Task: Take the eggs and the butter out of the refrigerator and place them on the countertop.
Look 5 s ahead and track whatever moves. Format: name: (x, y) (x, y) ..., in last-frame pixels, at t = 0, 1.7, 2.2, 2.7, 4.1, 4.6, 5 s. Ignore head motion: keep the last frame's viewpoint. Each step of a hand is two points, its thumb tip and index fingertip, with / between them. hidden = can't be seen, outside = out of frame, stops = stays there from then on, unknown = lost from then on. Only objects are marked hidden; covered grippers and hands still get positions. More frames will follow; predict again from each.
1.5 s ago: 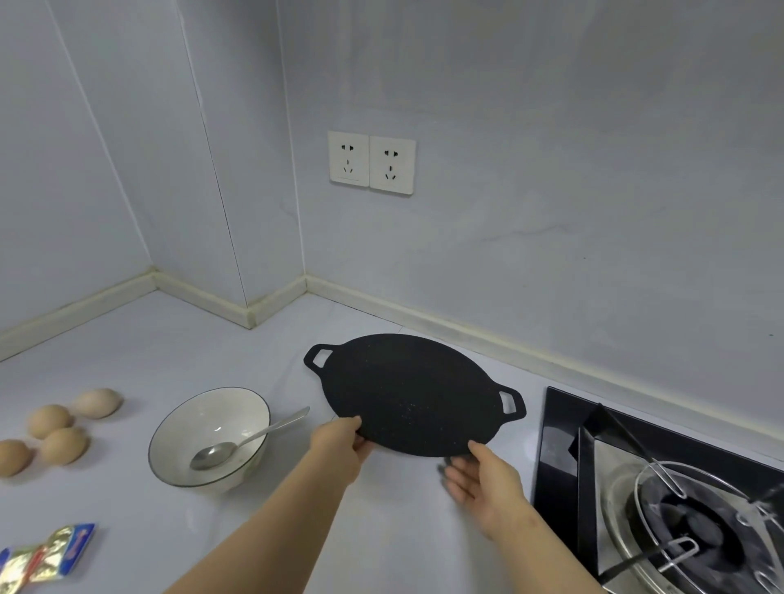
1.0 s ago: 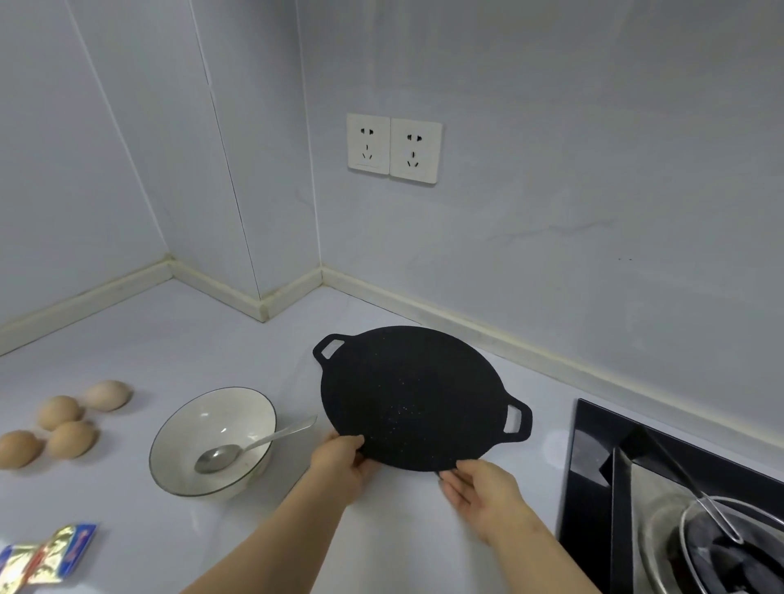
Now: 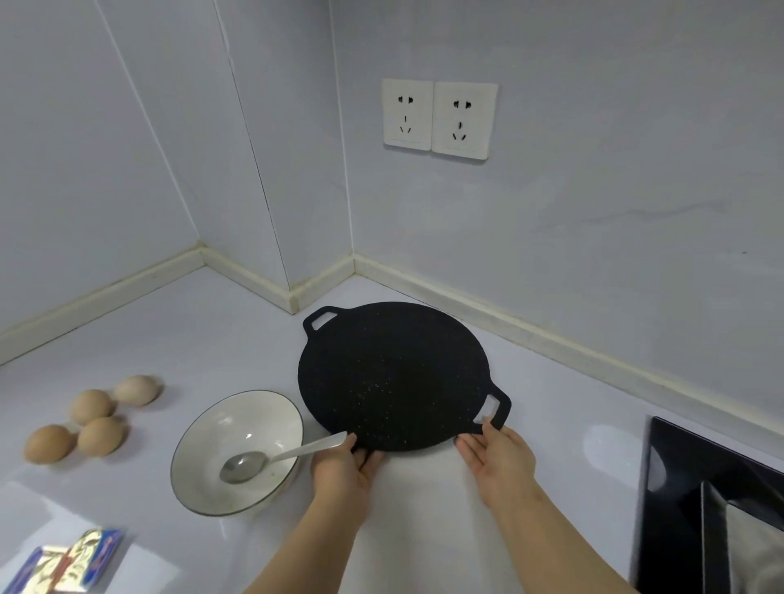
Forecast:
black round griddle pan: (394, 376) (381, 363) stops
white bowl with metal spoon: (238, 453) (238, 453) (238, 453) (238, 453) (238, 457) (294, 437) (460, 427)
right hand: (478, 422)/(480, 420) (463, 423)/(477, 403) (462, 425)/(477, 404) (468, 460)/(489, 438) (271, 474)/(282, 441) (334, 459)/(331, 421) (498, 452)/(492, 424)

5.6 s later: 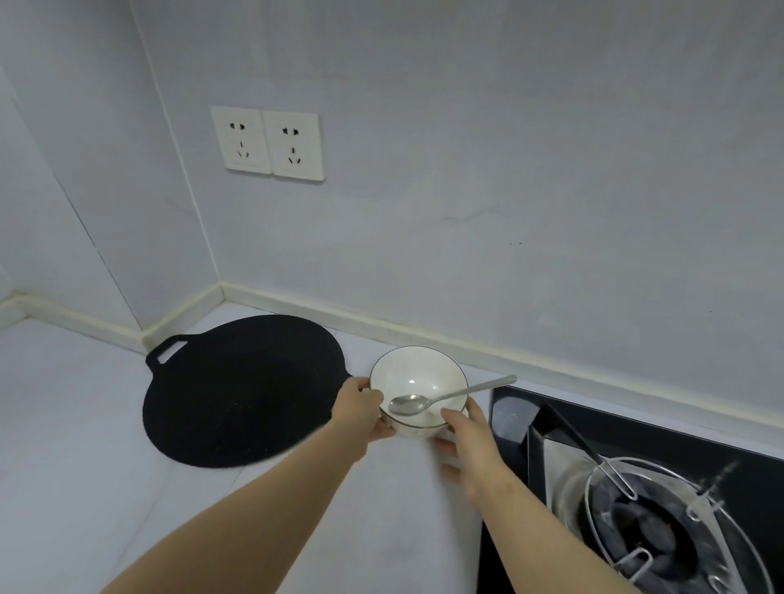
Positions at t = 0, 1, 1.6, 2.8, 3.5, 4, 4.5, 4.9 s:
white bowl with metal spoon: (418, 391) (433, 365) (431, 361) stops
left hand: (376, 399)/(378, 384) (397, 350)/(401, 346) (396, 359)/(403, 350) (149, 471)/(163, 460) outside outside outside outside
right hand: (439, 412)/(442, 388) (450, 375)/(452, 368) (449, 379)/(450, 371) (225, 477)/(220, 477) outside outside outside outside

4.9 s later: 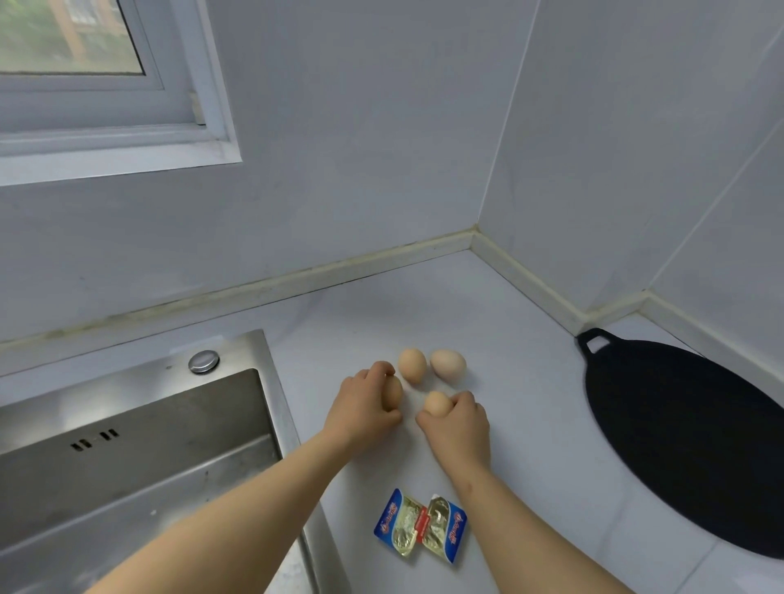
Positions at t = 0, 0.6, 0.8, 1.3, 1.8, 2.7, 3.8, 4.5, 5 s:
darker brown egg: (391, 392) (523, 445) (697, 520) outside outside outside outside outside outside
brown egg: (437, 404) (542, 468) (696, 552) outside outside outside outside outside outside
left hand: (393, 405)/(391, 367) (514, 456)/(510, 403) (656, 517)/(656, 459) outside outside outside outside outside outside
right hand: (425, 410)/(444, 405) (542, 469)/(550, 478) (706, 554)/(708, 563) outside outside outside outside outside outside

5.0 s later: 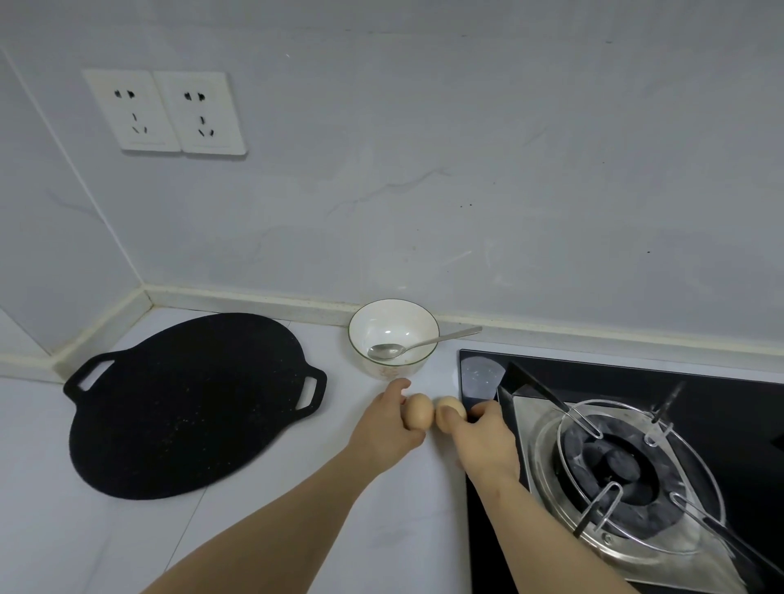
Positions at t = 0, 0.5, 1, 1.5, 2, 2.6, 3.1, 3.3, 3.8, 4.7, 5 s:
darker brown egg: (418, 412) (402, 424) (384, 439) stops
light brown egg: hidden hidden outside outside outside outside outside outside (61, 500) (340, 414) (350, 405)
pale egg: outside outside outside outside outside outside outside outside (141, 526) (381, 404) (382, 397)
left hand: (420, 429)/(408, 380) (328, 453)/(320, 407) outside outside outside outside outside outside (78, 517)/(55, 468) (350, 422)/(338, 383) (357, 413)/(348, 377)
right hand: (444, 410)/(465, 414) (366, 430)/(379, 424) (23, 563)/(2, 575) outside outside outside outside outside (96, 573)/(103, 534) (369, 405)/(386, 394) (366, 396)/(385, 379)

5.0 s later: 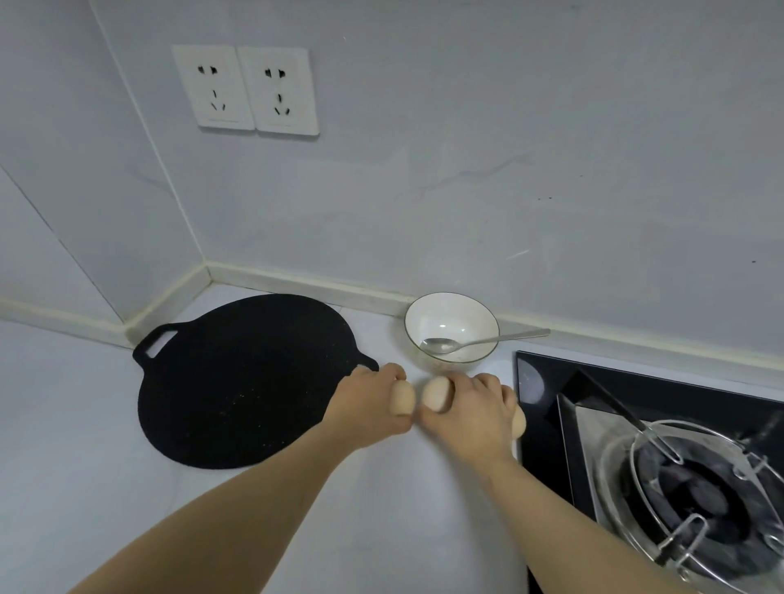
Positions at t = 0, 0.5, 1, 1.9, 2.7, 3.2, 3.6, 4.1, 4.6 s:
left hand: (412, 408)/(403, 369) (415, 407)/(407, 373) (416, 400)/(417, 355) (392, 424)/(385, 370) outside outside outside outside outside
right hand: (422, 392)/(441, 375) (416, 403)/(442, 389) (420, 400)/(442, 389) (424, 425)/(446, 386) outside outside outside outside outside

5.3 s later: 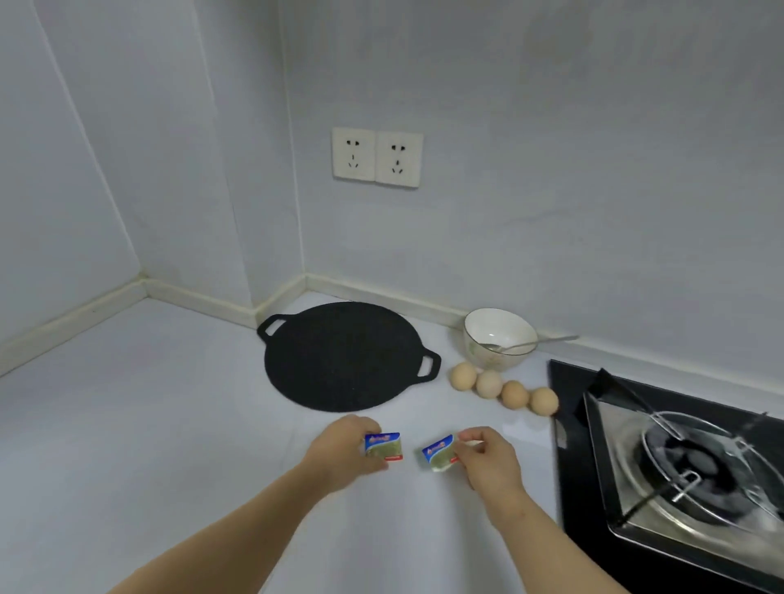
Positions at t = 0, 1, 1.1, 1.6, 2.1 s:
blue and gold butter packet: (383, 446) (452, 428) (454, 427) (465, 434) (466, 433)
blue and gold butter packet: (441, 452) (503, 447) (504, 448) (510, 448) (511, 448)
left hand: (389, 454)/(381, 428) (455, 435)/(451, 409) (455, 431)/(453, 410) (466, 437)/(468, 415) (464, 442)/(452, 395)
right hand: (457, 448)/(454, 444) (520, 457)/(518, 460) (521, 458)/(519, 462) (527, 460)/(524, 462) (535, 453)/(529, 463)

